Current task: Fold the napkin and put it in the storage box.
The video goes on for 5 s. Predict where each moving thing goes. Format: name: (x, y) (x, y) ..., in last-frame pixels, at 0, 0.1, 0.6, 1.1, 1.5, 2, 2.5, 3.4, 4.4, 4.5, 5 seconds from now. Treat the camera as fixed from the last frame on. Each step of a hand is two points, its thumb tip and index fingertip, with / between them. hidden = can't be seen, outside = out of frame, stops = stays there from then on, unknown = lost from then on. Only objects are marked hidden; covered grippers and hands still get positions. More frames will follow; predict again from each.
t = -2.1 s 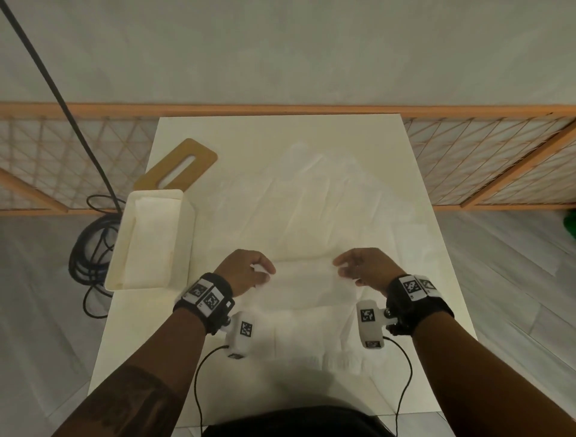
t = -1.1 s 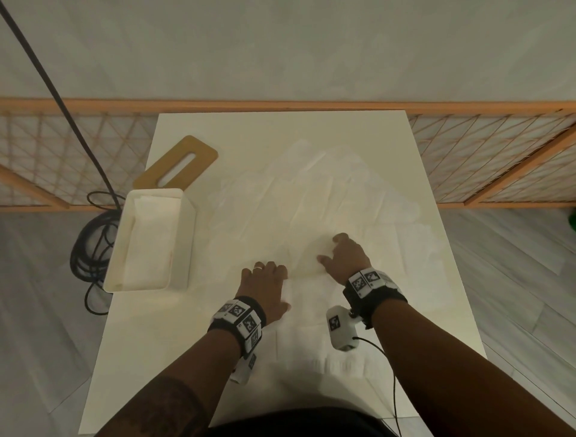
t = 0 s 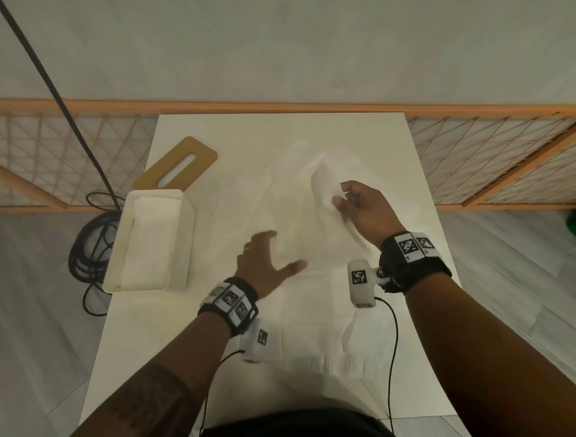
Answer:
white paper napkin: (324, 205) (327, 207) (297, 242) (297, 259) (302, 254) (306, 280) (305, 297) (290, 314) stops
white paper napkin: hidden hidden hidden hidden hidden hidden hidden (279, 226) (311, 263) (299, 260) (281, 272)
left hand: (307, 263)/(277, 234) (304, 245)/(275, 212) (277, 232)/(272, 223) (262, 244)/(268, 239) (259, 249)/(270, 243) (271, 279)/(270, 272) (267, 294)/(274, 295) (272, 296)/(273, 289) (284, 252)/(280, 243) (274, 251)/(270, 244) (263, 256)/(266, 251)
right hand: (336, 198)/(336, 196) (325, 202)/(324, 204) (337, 221)/(327, 235) (332, 237)/(328, 239) (342, 242)/(331, 238) (339, 270)/(335, 262) (331, 277)/(335, 274) (296, 214)/(300, 226) (364, 199)/(331, 234) (342, 219)/(324, 243) (326, 255)/(323, 246)

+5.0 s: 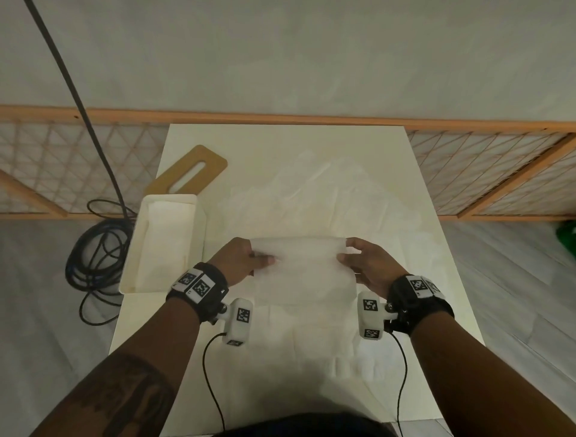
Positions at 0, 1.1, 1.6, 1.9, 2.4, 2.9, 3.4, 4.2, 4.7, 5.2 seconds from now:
white paper napkin: (303, 269) (334, 294) (331, 297) (327, 301) (327, 301) (327, 301) (327, 301) (327, 301) (327, 301) hidden
white paper napkin: hidden hidden hidden hidden (281, 244) (312, 231) (336, 243) (318, 255) (327, 257) (317, 292)
left hand: (278, 258)/(281, 254) (280, 288)/(289, 285) (283, 299)/(289, 293) (289, 303)/(290, 281) (291, 302)/(292, 274) (278, 256)/(278, 246) (304, 230)/(306, 225) (283, 244)/(294, 238) (275, 256)/(292, 253) (283, 291)/(282, 283)
right hand: (338, 258)/(334, 249) (354, 286)/(349, 282) (358, 291)/(351, 289) (336, 266)/(335, 266) (294, 252)/(301, 252) (341, 204)/(336, 208) (382, 184)/(347, 213) (355, 237)/(347, 239) (372, 250)/(356, 244) (353, 285)/(349, 278)

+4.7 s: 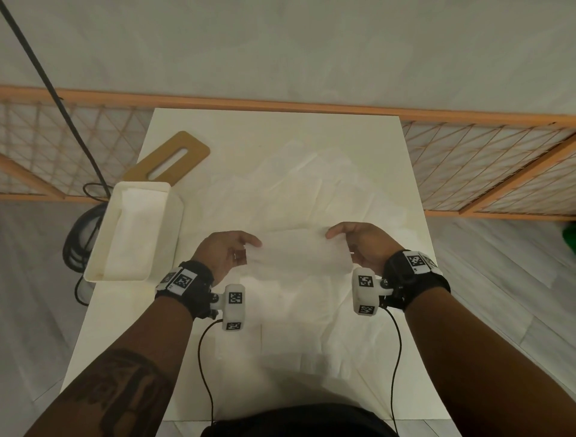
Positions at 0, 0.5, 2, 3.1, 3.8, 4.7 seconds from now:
white paper napkin: (297, 252) (288, 287) (286, 302) (286, 302) (286, 302) hidden
white paper napkin: hidden hidden (298, 201) (298, 237) (293, 248) (286, 284)
left hand: (243, 249)/(259, 247) (252, 284)/(252, 277) (252, 294)/(271, 263) (261, 236)/(266, 230) (253, 241)/(261, 233) (251, 279)/(260, 273)
right hand: (344, 247)/(326, 240) (325, 282)/(321, 274) (323, 186)/(328, 184) (333, 242)/(327, 235) (331, 241)/(324, 233) (325, 283)/(318, 271)

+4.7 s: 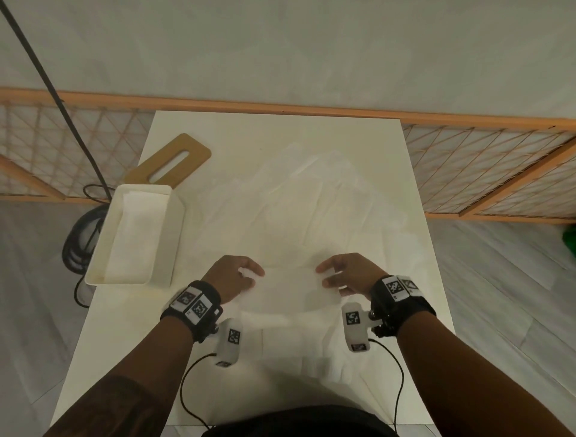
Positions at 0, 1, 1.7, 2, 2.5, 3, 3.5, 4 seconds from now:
white paper napkin: (290, 289) (283, 312) stops
white paper napkin: hidden (275, 243) (280, 240) (284, 236) (291, 228) (311, 219) (309, 210) (290, 217)
left hand: (253, 282)/(261, 276) (273, 291)/(269, 274) (271, 290)/(273, 275) (261, 296)/(271, 288) (262, 308)/(264, 292) (267, 300)/(267, 296) (277, 214)/(275, 229) (251, 198)/(245, 215)
right hand: (327, 287)/(320, 275) (298, 267)/(298, 261) (301, 250)/(303, 242) (315, 228)/(317, 224) (317, 213)/(322, 209) (347, 194)/(344, 202) (337, 182)/(332, 179) (329, 191)/(333, 200)

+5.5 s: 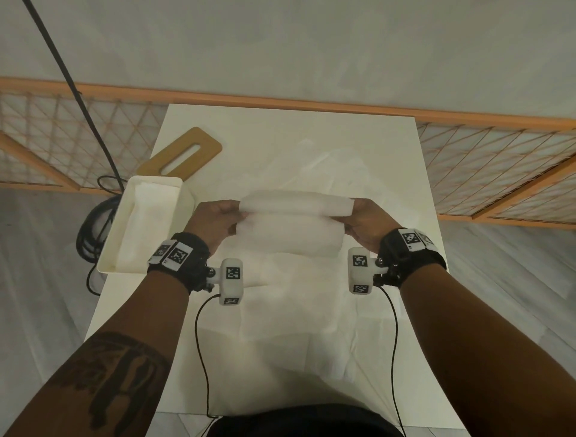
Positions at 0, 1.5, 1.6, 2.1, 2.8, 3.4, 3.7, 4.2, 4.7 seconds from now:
white paper napkin: (293, 222) (279, 235) (285, 232) (294, 241) (324, 272) (298, 305) (292, 309) stops
white paper napkin: hidden hidden hidden (328, 242) (352, 198) (322, 213) (303, 221) (301, 236) (301, 185)
left hand: (246, 216)/(253, 211) (282, 224)/(285, 212) (288, 221)/(290, 210) (293, 229)/(294, 217) (302, 266)/(298, 251) (263, 306)/(269, 299) (278, 259)/(265, 248) (269, 220)/(268, 219) (255, 150)/(256, 148)
right hand: (328, 216)/(321, 209) (326, 264)/(326, 270) (330, 248)/(333, 255) (331, 268)/(329, 271) (380, 190)/(380, 189) (341, 205)/(342, 194) (327, 218)/(328, 213) (334, 201)/(329, 198) (349, 161)/(344, 158)

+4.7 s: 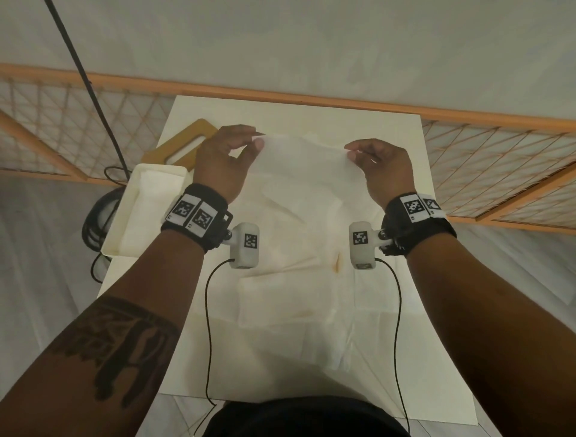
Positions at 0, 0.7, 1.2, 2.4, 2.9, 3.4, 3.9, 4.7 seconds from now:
white paper napkin: (303, 176) (305, 163) (294, 290) (297, 292) (299, 291) (298, 309) (295, 312) (300, 290)
left hand: (259, 138)/(260, 137) (257, 135)/(259, 135) (257, 286)/(266, 284) (294, 292)/(293, 267) (292, 282)/(303, 268) (291, 293)/(309, 288) (289, 296)/(306, 290) (294, 274)/(308, 264)
right hand: (351, 153)/(347, 149) (356, 151)/(365, 140) (323, 281)/(317, 271) (321, 251)/(319, 247) (318, 262)/(318, 258) (317, 265)/(316, 262) (327, 240)/(333, 221) (332, 223)/(337, 205)

